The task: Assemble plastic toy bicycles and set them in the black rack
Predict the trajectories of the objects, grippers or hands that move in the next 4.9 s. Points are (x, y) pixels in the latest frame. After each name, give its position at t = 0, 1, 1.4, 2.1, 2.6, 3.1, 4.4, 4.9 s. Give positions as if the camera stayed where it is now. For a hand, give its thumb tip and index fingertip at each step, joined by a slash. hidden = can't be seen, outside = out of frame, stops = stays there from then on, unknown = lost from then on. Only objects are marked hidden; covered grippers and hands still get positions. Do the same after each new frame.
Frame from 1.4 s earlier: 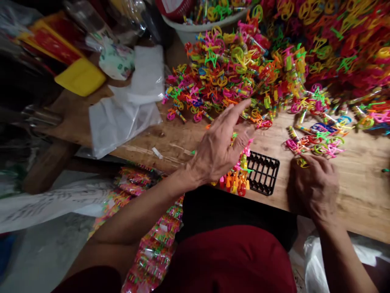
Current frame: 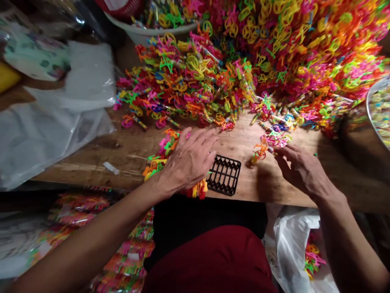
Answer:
orange toy bicycle with pink handlebar: (262, 149) (223, 155) (221, 154) (211, 151) (212, 158) (212, 158) (210, 156) (211, 154)
green toy bicycle with blue and red wheels: (278, 134) (278, 134) (278, 134) (278, 134) (255, 155) (228, 179) (228, 182) (228, 182)
left hand: (214, 151)/(220, 137) (212, 145)/(215, 145) (213, 145)/(219, 141) (217, 147)/(217, 146) (217, 147)/(217, 145) (219, 146)/(220, 141) (201, 145)/(208, 146) (202, 146)/(216, 142)
right hand: (277, 153)/(272, 153) (217, 158)/(215, 159) (216, 158)/(212, 157) (223, 157)/(217, 154) (259, 123)/(258, 120) (243, 182)/(244, 176) (218, 148)/(210, 148) (208, 145)/(210, 148)

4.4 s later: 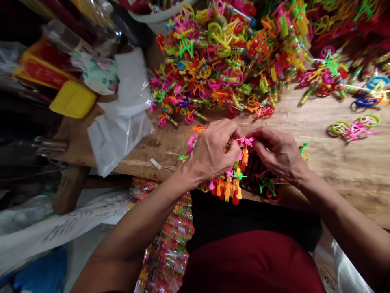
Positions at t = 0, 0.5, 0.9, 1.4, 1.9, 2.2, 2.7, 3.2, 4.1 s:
green toy bicycle with blue and red wheels: (268, 184) (268, 184) (268, 184) (268, 183) (278, 185) (260, 189) (252, 186) (254, 185) (245, 184)
left hand: (232, 140)/(240, 141) (233, 143)/(251, 135) (249, 147)/(259, 142) (254, 144)/(255, 143) (254, 143)/(255, 143) (254, 143)/(254, 144) (252, 142)/(252, 140) (252, 142)/(251, 142) (254, 140)/(257, 140)
right hand: (253, 142)/(243, 143) (240, 140)/(243, 143) (237, 140)/(244, 141) (291, 190)/(282, 176) (287, 193)/(276, 183) (257, 194)/(250, 192) (253, 189)/(249, 196) (252, 188)/(247, 190) (341, 150)/(331, 144)

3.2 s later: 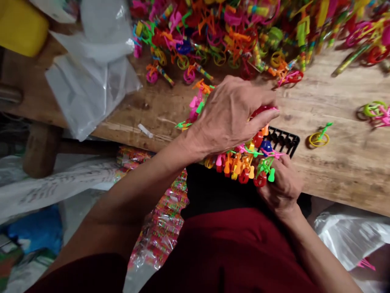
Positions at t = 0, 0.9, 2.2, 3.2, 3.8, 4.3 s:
green toy bicycle with red and pink wheels: hidden hidden (303, 133) (266, 132) (269, 135) (269, 135)
left hand: (276, 113)/(271, 114) (284, 108)/(283, 110) (277, 111)/(277, 112) (279, 112)/(270, 112) (280, 116)/(276, 107) (280, 111)/(282, 105)
right hand: (258, 168)/(254, 170) (377, 134)/(367, 126) (287, 139)/(280, 146) (265, 135)/(257, 136) (308, 56)/(308, 61) (322, 59)/(315, 59)

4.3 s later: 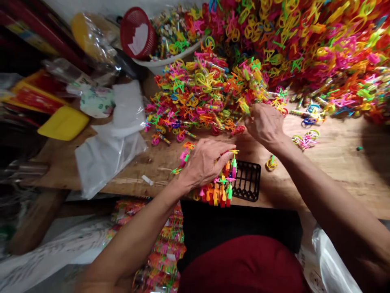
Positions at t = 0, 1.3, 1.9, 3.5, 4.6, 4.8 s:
orange toy bicycle with yellow wheels: hidden (268, 182) (240, 192) (235, 195) stops
left hand: (232, 153)/(236, 148) (239, 151)/(238, 149) (238, 151)/(238, 150) (237, 152)/(235, 153) (238, 152)/(236, 154) (241, 151)/(236, 151)
right hand: (253, 120)/(251, 119) (262, 185)/(259, 180) (240, 192)/(238, 202) unknown

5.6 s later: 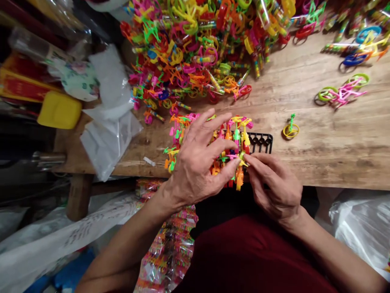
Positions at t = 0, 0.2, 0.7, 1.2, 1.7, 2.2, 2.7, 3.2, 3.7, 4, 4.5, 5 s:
orange toy bicycle with yellow wheels: (240, 172) (238, 174) (228, 174) stops
yellow toy bicycle with blue wheels: (363, 47) (363, 47) (363, 47) (363, 47) (324, 90) (291, 125) (284, 139) (271, 144) (255, 173) (248, 172) (249, 173) (250, 175)
left hand: (235, 156)/(234, 150) (235, 161)/(234, 158) (234, 157)/(241, 135) (239, 138)/(250, 110) (243, 137)/(245, 121) (247, 140)/(246, 113) (245, 122)/(243, 124) (243, 122)/(243, 124) (244, 121)/(242, 124) (242, 122)/(243, 125) (243, 121)/(244, 124) (245, 133)/(252, 132)
right hand: (249, 172)/(240, 155) (247, 174)/(238, 154) (282, 159)/(274, 144) (336, 79)/(323, 73) (323, 39)/(317, 33) (306, 134)/(302, 127) (281, 147)/(283, 143) (258, 150)/(255, 148) (246, 174)/(241, 172) (248, 175)/(240, 170) (247, 178)/(238, 171) (244, 176)/(236, 168)

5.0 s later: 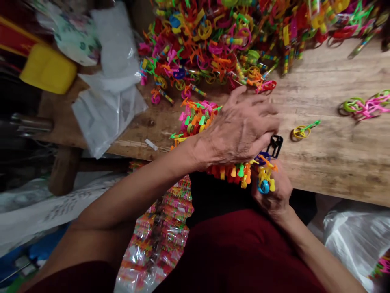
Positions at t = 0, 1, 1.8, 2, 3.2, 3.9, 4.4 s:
yellow toy bicycle with blue wheels: (265, 173) (258, 175) (251, 159) stops
pink toy bicycle with lime wheels: (367, 107) (367, 107) (367, 107) (367, 107) (367, 107) outside outside
small clear candy tube: hidden hidden hidden hidden (341, 126) outside outside
left hand: (271, 130)/(274, 130) (267, 157)/(261, 154) unknown
right hand: (254, 174)/(251, 165) (255, 174)/(252, 164) outside outside outside outside outside

